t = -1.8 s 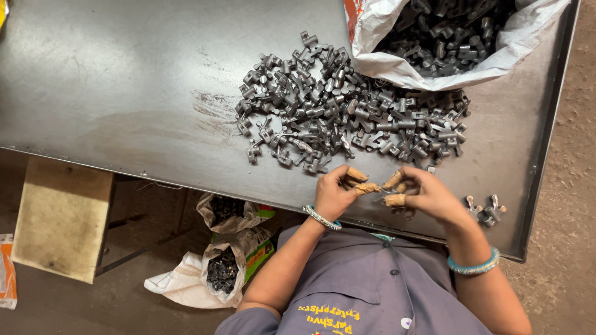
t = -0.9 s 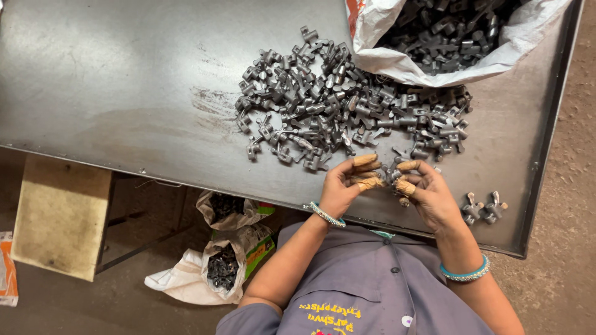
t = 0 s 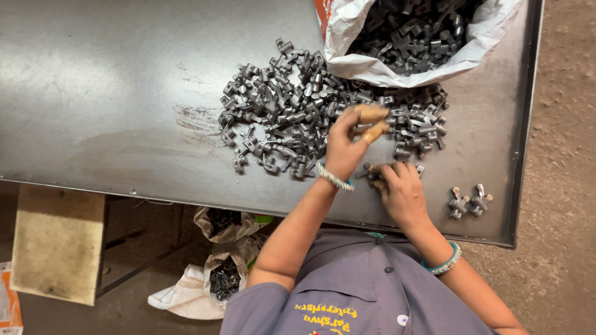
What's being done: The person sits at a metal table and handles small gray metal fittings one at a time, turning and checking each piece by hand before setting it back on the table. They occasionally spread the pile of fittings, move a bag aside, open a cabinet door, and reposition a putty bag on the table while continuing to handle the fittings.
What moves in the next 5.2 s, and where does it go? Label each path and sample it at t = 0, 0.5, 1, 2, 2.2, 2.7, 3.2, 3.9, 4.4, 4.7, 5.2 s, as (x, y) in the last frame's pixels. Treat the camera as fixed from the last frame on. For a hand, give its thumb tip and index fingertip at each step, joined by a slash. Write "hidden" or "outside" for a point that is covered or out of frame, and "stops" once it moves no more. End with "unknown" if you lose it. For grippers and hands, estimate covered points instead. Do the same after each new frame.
small gray metal fitting: (373, 172) (386, 180) (378, 100) hidden hidden hidden hidden hidden hidden hidden hidden
small gray metal fitting: hidden hidden (406, 181) (400, 186) (402, 185) (379, 137) hidden hidden hidden hidden hidden
small gray metal fitting: hidden hidden hidden (402, 156) (402, 156) (395, 166) (407, 177) hidden hidden hidden hidden
small gray metal fitting: hidden hidden hidden hidden hidden hidden hidden hidden (412, 168) (412, 170) (402, 182)
left hand: (381, 128)/(381, 111) (371, 184)/(373, 163) (374, 112)/(373, 103) (387, 193)/(387, 175) (390, 184)/(386, 177) (379, 130)/(375, 121) (370, 183)/(365, 168) (373, 180)/(371, 164) (384, 183)/(381, 167) (391, 183)/(392, 166) (387, 174)/(394, 174)
right hand: (378, 182)/(378, 170) (396, 183)/(391, 173) (420, 192)/(419, 173) (417, 185)/(418, 177) (415, 181)/(416, 173) (408, 179)/(397, 160) (420, 177)/(409, 170) (413, 134)/(430, 102) (424, 177)/(429, 161) (428, 177)/(420, 171) (423, 178)/(411, 185)

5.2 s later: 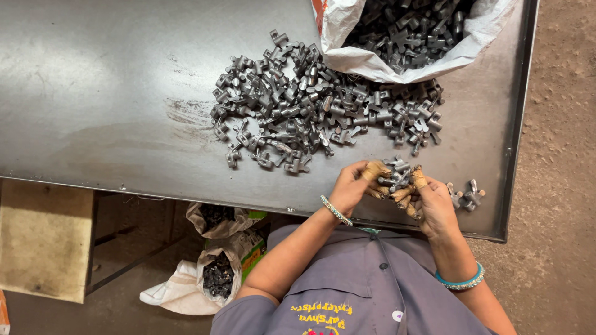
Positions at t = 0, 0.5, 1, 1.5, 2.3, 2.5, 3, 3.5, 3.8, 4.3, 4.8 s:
small gray metal fitting: hidden hidden hidden hidden (396, 172) (394, 174) (366, 154) hidden hidden hidden hidden
small gray metal fitting: hidden hidden hidden hidden hidden hidden (401, 188) (405, 176) (406, 186) hidden hidden
small gray metal fitting: hidden hidden hidden hidden hidden (385, 153) (385, 153) (385, 153) (388, 155) (383, 157) (401, 174)
left hand: (381, 171)/(387, 171) (379, 115)/(376, 96) (390, 175)/(392, 160) (385, 123)/(395, 88) (375, 178)/(378, 159) (383, 180)/(384, 169) (383, 162)/(375, 155) (376, 166)/(376, 144) (372, 179)/(380, 153) (361, 188)/(363, 176) (365, 184)/(365, 153)
right hand: (416, 175)/(404, 182) (398, 177)/(409, 163) (412, 173)/(405, 169) (396, 133)/(406, 106) (409, 182)/(417, 165) (408, 180)/(411, 173) (402, 193)/(409, 183) (415, 179)/(414, 167) (418, 187)/(412, 179) (403, 164)/(387, 143) (410, 179)/(408, 166)

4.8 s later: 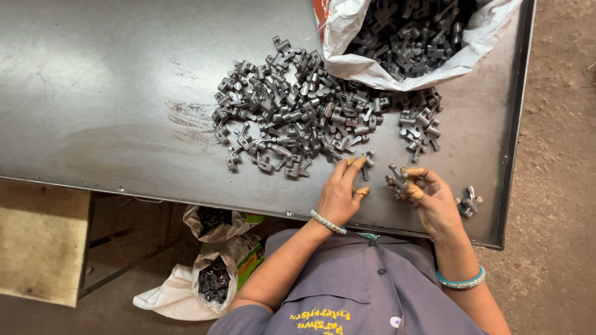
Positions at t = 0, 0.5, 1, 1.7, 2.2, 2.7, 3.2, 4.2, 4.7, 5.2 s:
small gray metal fitting: (367, 164) (367, 164) (378, 163) (382, 182) hidden hidden hidden hidden hidden hidden
small gray metal fitting: hidden hidden hidden hidden (318, 147) (373, 194) (382, 183) hidden hidden hidden
small gray metal fitting: hidden hidden hidden hidden hidden (387, 162) (387, 162) (404, 167) (394, 181) (391, 177)
left hand: (363, 190)/(363, 159) (373, 195)/(371, 179) (356, 184)/(354, 169) (348, 183)/(338, 175) (284, 175)/(249, 137) (313, 190)/(284, 162) (333, 195)/(314, 176) (368, 186)/(357, 171) (379, 188)/(374, 168) (376, 183)/(379, 161)
right hand: (408, 185)/(406, 173) (409, 167)/(415, 144) (389, 169)/(394, 161) (386, 177)/(380, 169) (321, 161)/(319, 137) (370, 194)/(382, 180) (391, 189)/(392, 177) (401, 175)/(405, 157) (409, 186)/(405, 173) (406, 182)/(401, 168)

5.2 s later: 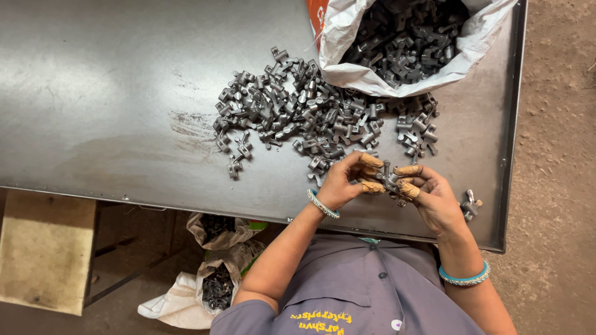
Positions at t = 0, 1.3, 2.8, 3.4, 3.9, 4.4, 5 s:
small gray metal fitting: hidden hidden (370, 184) (412, 181) (411, 126) hidden hidden
small gray metal fitting: hidden (367, 192) (367, 192) (371, 197) (380, 189) (389, 189) (275, 192)
left hand: (375, 187)/(377, 166) (352, 171)/(350, 146) (354, 210)/(347, 198) (368, 206)/(368, 188) (366, 201)/(364, 179) (364, 189)/(367, 170) (269, 187)/(264, 184)
right hand: (405, 186)/(399, 172) (380, 174)/(374, 158) (383, 184)/(368, 169) (424, 183)/(420, 174) (407, 173)/(415, 147) (390, 201)/(408, 180) (363, 178)/(361, 156)

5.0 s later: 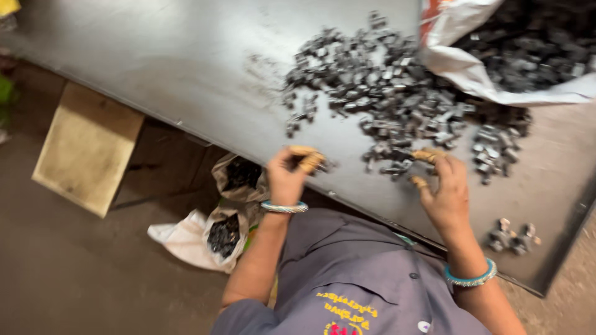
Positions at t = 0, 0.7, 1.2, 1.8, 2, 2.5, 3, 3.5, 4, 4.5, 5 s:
small gray metal fitting: hidden (427, 173) (411, 170) (393, 170) (404, 175) (477, 152) hidden hidden hidden hidden hidden
small gray metal fitting: hidden hidden hidden hidden hidden hidden (396, 164) (449, 185) hidden hidden hidden
small gray metal fitting: hidden hidden hidden hidden hidden hidden hidden hidden (442, 176) (449, 192) (432, 206)
left hand: (316, 158)/(312, 153) (234, 152)/(208, 142) (305, 137)/(289, 73) (327, 154)/(322, 107) (343, 166)/(335, 119) (367, 184)/(351, 135) (377, 194)/(364, 146) (420, 195)/(413, 156) (406, 192)/(403, 163) (405, 190)/(403, 164) (397, 186)/(395, 161)
right hand: (415, 179)/(423, 156) (434, 180)/(437, 165) (409, 184)/(424, 166) (389, 182)/(397, 165) (407, 184)/(417, 171) (480, 157)/(481, 145) (409, 174)/(415, 155) (464, 188)/(464, 187) (467, 177)/(486, 157) (449, 203)/(459, 187) (446, 210)/(444, 193)

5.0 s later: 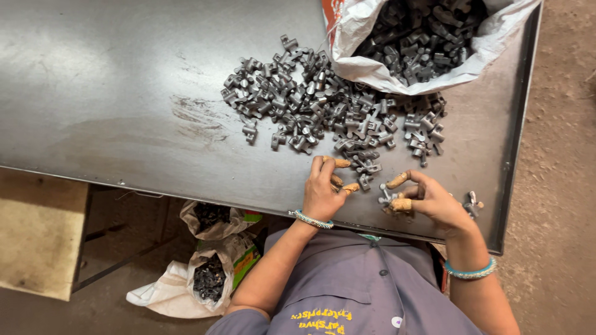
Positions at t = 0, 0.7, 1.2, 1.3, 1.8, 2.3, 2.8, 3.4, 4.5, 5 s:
small gray metal fitting: hidden hidden hidden hidden (359, 156) (381, 179) (373, 179) (411, 110) hidden hidden
left hand: (352, 187)/(343, 165) (343, 177)/(342, 156) (357, 181)/(355, 173) (353, 178)/(351, 172) (342, 170)/(337, 159) (367, 185)/(367, 167) (361, 187)/(359, 176) (334, 166)/(332, 162) (355, 184)/(355, 170) (347, 176)/(347, 144)
right hand: (402, 197)/(396, 182) (380, 181)/(388, 166) (386, 183)/(382, 176) (388, 176)/(388, 164) (377, 161)/(380, 150) (398, 184)/(401, 170) (396, 181)/(388, 172) (395, 159)/(401, 137) (385, 178)/(379, 174) (362, 190)/(379, 165)

